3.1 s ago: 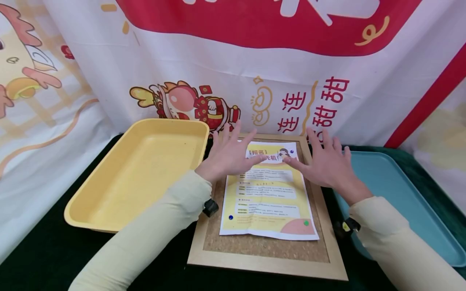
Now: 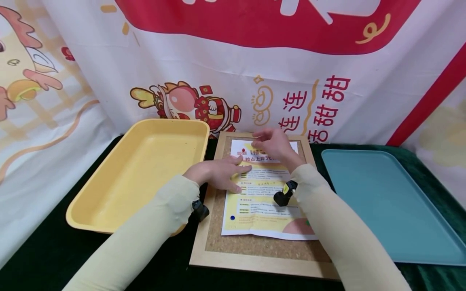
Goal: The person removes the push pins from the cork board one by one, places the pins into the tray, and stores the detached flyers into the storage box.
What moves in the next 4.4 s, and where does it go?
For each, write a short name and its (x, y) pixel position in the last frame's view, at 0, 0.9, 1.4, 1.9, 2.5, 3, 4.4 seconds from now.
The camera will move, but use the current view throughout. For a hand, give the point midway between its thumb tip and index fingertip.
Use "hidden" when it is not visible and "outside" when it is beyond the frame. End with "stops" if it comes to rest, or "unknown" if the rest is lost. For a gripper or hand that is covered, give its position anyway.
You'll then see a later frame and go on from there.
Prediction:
right hand: (249, 140) (240, 149) (239, 149) (240, 150) (241, 150) (243, 150) (247, 149)

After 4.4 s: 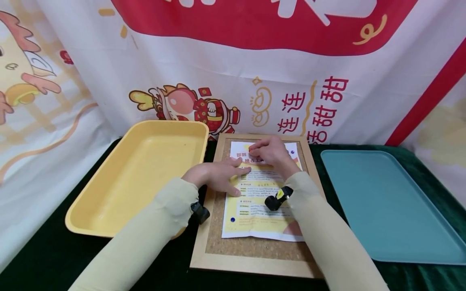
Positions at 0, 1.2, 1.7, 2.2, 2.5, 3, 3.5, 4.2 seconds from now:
red push pin: (250, 150) (271, 145) (281, 143) (293, 142) (301, 143) (307, 144) (315, 145) (324, 147)
right hand: (246, 150) (267, 141) (278, 139) (290, 139) (297, 138) (303, 138) (312, 138) (321, 141)

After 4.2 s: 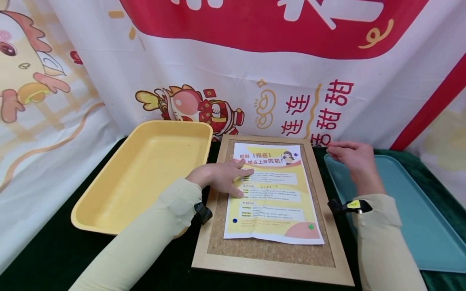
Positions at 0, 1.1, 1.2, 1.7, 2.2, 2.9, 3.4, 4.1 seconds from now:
red push pin: (328, 150) (341, 163) (340, 164) (340, 164) (340, 164) (338, 164) (329, 165) (329, 165)
right hand: (325, 144) (341, 162) (341, 162) (339, 162) stops

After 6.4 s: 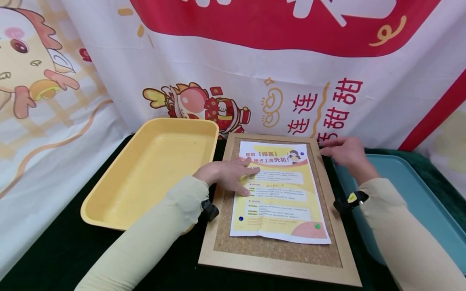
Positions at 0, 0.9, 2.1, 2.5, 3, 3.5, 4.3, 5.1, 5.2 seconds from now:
right hand: (317, 146) (301, 152) (300, 154) stops

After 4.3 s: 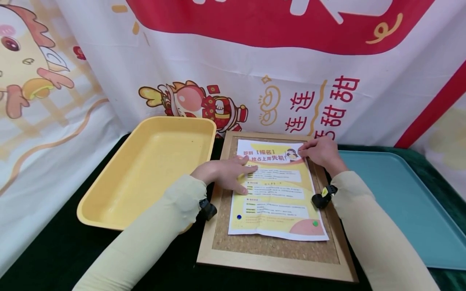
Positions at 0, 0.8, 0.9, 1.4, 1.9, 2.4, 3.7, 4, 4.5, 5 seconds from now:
purple push pin: (299, 152) (299, 151) (299, 151) (299, 151) (302, 150) (306, 148) (328, 151) (334, 153) (343, 158) (346, 165)
right hand: (295, 151) (295, 151) (295, 151) (296, 152) (298, 150) (303, 148) (324, 149) (330, 150) (339, 155) (343, 161)

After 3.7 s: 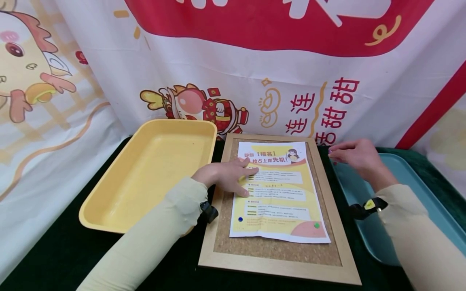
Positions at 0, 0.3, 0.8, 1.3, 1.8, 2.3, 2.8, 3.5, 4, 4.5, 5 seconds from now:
purple push pin: (329, 153) (335, 154) (344, 159) (347, 166) (347, 167) stops
right hand: (325, 150) (331, 151) (340, 156) (344, 162) (343, 164) (343, 163) (343, 164) (343, 164) (343, 164) (342, 163) (339, 158)

